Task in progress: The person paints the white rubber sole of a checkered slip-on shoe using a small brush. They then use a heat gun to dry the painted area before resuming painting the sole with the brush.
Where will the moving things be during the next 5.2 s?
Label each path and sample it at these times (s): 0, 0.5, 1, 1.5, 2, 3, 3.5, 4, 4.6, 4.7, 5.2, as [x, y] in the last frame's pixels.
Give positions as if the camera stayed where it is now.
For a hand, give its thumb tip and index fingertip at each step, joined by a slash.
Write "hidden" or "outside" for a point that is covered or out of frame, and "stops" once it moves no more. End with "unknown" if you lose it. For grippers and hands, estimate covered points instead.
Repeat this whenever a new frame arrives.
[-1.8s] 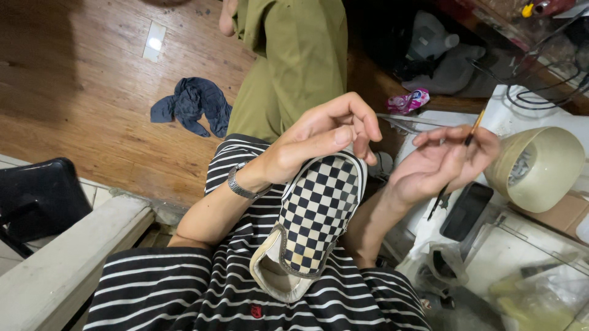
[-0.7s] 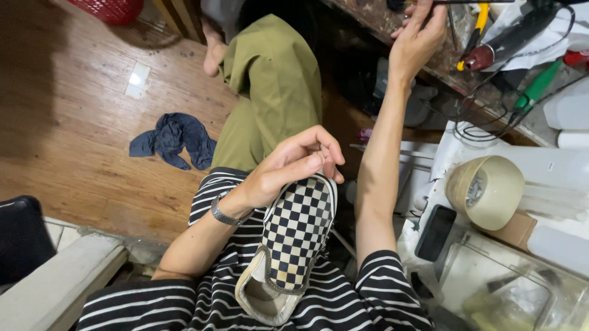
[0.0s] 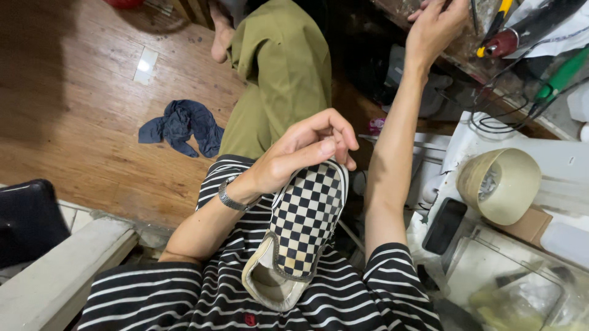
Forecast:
black and white checkered slip-on shoe: [296, 232] [302, 220] [313, 224] [319, 228] stops
thin black paintbrush: [463, 83] [444, 170] [441, 220] [438, 241] [434, 244] stops
left hand: [332, 147]/[351, 146] [339, 135]/[354, 141] [348, 148]/[364, 153] [354, 156]/[367, 157] stops
right hand: outside [423, 165]/[413, 160] [382, 211]/[371, 213] [373, 226]/[363, 220] [369, 223]/[362, 219] [368, 227]/[361, 223] [367, 224]/[361, 220] [366, 226]/[362, 224] [368, 221]/[364, 217] [368, 223]/[363, 219] [368, 226]/[361, 222]

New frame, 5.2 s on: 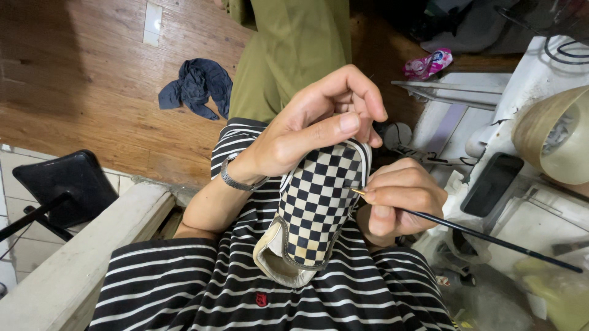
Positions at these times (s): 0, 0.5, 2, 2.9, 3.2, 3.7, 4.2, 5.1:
thin black paintbrush: [466, 229] [466, 229] [466, 230] [469, 231] [467, 232] [469, 232] [472, 231] [486, 225]
right hand: [380, 202]/[374, 195] [382, 196]/[376, 190] [380, 198]/[375, 194] [380, 203]/[374, 198] [380, 203]/[373, 199] [380, 205]/[375, 200] [382, 202]/[376, 199] [396, 201]/[385, 201]

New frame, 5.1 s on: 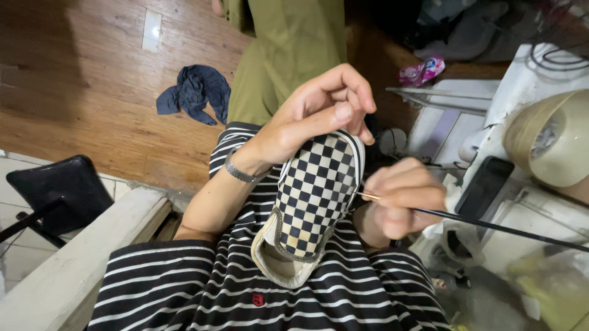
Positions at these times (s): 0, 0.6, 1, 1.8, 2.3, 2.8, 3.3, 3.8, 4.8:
black and white checkered slip-on shoe: [307, 207] [289, 209] [291, 216] [293, 200] [290, 205] [296, 207] [302, 211] stops
thin black paintbrush: [477, 222] [479, 206] [521, 89] outside outside [498, 177] [458, 230] [449, 238] [449, 241]
left hand: [350, 109]/[371, 108] [323, 100]/[360, 96] [342, 109]/[376, 106] [330, 78]/[361, 85] [327, 88]/[357, 90] [335, 101]/[361, 106] [344, 112]/[375, 120] [350, 113]/[381, 121] [352, 117]/[384, 122]
right hand: [392, 199]/[381, 200] [424, 187]/[421, 180] [492, 69]/[483, 57] outside outside [452, 167]/[438, 162] [379, 207]/[371, 199] [364, 207]/[360, 196] [362, 206]/[358, 197]

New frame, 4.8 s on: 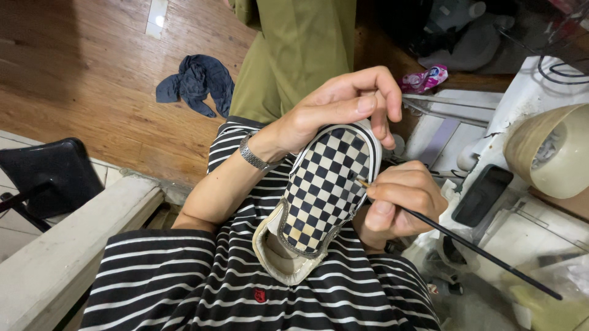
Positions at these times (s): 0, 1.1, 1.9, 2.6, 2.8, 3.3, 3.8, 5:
thin black paintbrush: [458, 238] [462, 236] [463, 236] [458, 242] [457, 242] [454, 245] [451, 248] [461, 239]

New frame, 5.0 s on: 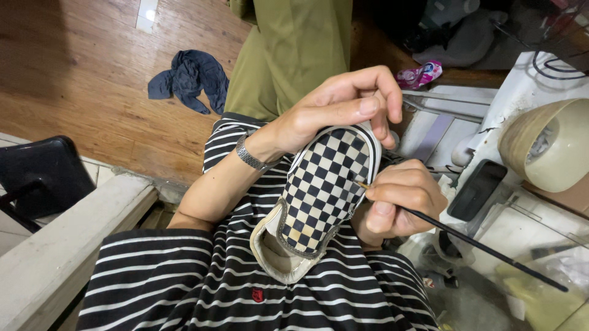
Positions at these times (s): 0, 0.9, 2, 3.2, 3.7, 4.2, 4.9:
black and white checkered slip-on shoe: [315, 201] [301, 195] [284, 203] [310, 226] [306, 211] [305, 207] [298, 190]
thin black paintbrush: [460, 235] [510, 207] [486, 197] outside outside outside [440, 215]
left hand: [376, 109]/[401, 117] [355, 80]/[362, 92] [363, 112]/[347, 153] [345, 142]/[362, 147] [341, 127]/[355, 136] [341, 123]/[356, 129] [330, 111]/[343, 107]
right hand: [371, 201]/[364, 193] [467, 199]/[456, 188] [477, 196]/[470, 178] outside outside outside [427, 213]/[428, 193]

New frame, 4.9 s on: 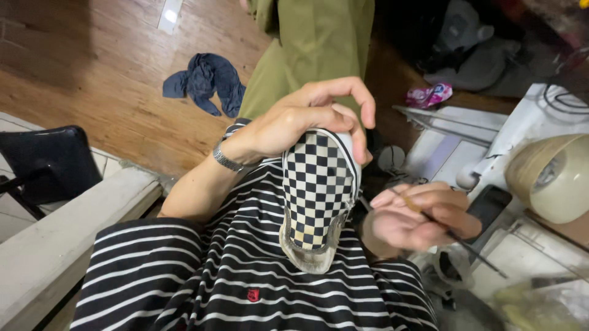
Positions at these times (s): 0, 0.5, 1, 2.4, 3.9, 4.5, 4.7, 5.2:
thin black paintbrush: [451, 234] [399, 255] [395, 256] [393, 253] [392, 250] [391, 250] [394, 251] [399, 254]
left hand: [354, 127]/[367, 124] [354, 141]/[370, 139] [356, 140]/[370, 137] [356, 142]/[365, 140] stops
right hand: [438, 232]/[440, 213] [380, 238]/[374, 222] [371, 225]/[368, 216] [368, 220]/[363, 213] [365, 221]/[361, 214] [365, 221]/[360, 214] [369, 218]/[363, 212] [371, 223]/[366, 214]

